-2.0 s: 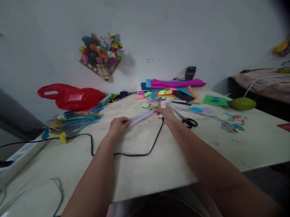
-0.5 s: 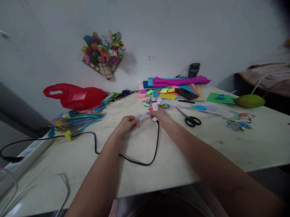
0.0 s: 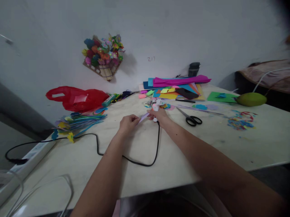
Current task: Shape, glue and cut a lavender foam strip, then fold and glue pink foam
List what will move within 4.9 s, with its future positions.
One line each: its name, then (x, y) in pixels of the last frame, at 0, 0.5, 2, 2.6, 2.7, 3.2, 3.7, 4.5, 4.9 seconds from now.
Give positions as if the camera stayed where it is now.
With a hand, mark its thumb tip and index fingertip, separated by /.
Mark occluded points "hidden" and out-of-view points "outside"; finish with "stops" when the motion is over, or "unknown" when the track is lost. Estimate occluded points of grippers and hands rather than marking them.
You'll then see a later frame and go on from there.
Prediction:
lavender foam strip: (142, 119) (142, 120) (134, 119) (135, 121) (135, 121) (135, 121) (135, 121) (136, 120) (137, 119)
left hand: (140, 119)/(139, 121) (138, 121)/(136, 122) (132, 120)/(132, 120) stops
right hand: (148, 111)/(150, 111) (150, 112)/(154, 109) (151, 110)/(153, 114) (149, 112)/(153, 118) (148, 113)/(153, 118) (147, 115)/(153, 120) (147, 114)/(155, 118) (150, 111)/(156, 115) (151, 110)/(156, 114)

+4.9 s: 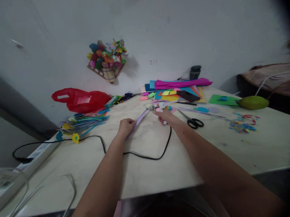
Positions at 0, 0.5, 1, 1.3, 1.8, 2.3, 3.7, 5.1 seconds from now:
white hot glue gun with black cord: (159, 110) (159, 109) (158, 111) (157, 111) (155, 112) (153, 114) (151, 114) (156, 110)
right hand: (153, 111)/(158, 116) (153, 111)/(158, 116) (152, 112)/(158, 117) (150, 113)/(157, 118) (148, 115)/(154, 119) (146, 117)/(152, 120) (144, 115)/(151, 120) (151, 110)/(156, 117)

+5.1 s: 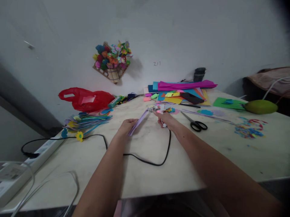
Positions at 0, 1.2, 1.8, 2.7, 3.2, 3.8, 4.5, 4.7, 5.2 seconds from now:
white hot glue gun with black cord: (159, 112) (153, 115) (153, 115) (152, 116) (151, 117) (152, 116) stops
left hand: (140, 121)/(140, 121) (139, 120)/(139, 121) (138, 120)/(138, 120) (138, 120)/(139, 120) (138, 120)/(138, 119) (138, 120)/(138, 120) (138, 121)/(138, 121) (137, 121)/(136, 121) (135, 121)/(134, 122)
right hand: (154, 111)/(159, 118) (147, 116)/(152, 122) (147, 116)/(150, 122) (146, 118)/(151, 123) (144, 119)/(150, 125) (146, 117)/(151, 123) stops

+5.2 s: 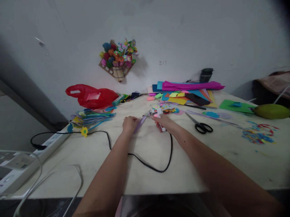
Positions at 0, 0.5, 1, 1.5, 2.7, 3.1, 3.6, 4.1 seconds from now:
left hand: (139, 120)/(137, 121) (132, 129)/(132, 128) (135, 125)/(135, 124) (135, 126)/(136, 125) (134, 127)/(133, 126) stops

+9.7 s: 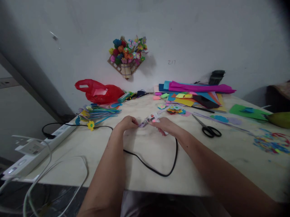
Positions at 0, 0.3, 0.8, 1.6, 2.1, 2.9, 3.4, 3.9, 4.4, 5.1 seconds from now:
white hot glue gun with black cord: (156, 119) (154, 120) (159, 117) (164, 113) (161, 116) (163, 116) stops
left hand: (137, 127)/(138, 126) (138, 127)/(138, 126) (136, 127)/(138, 126) (142, 121)/(142, 121) (144, 120)/(147, 122) (151, 126)/(149, 122) (147, 123)/(146, 124) (148, 122)/(149, 120) (150, 122)/(150, 118) (150, 123)/(151, 119)
right hand: (149, 123)/(157, 128) (148, 124)/(156, 129) (152, 120)/(160, 126) (157, 116)/(163, 121) (155, 120)/(161, 125) (156, 119)/(163, 124) stops

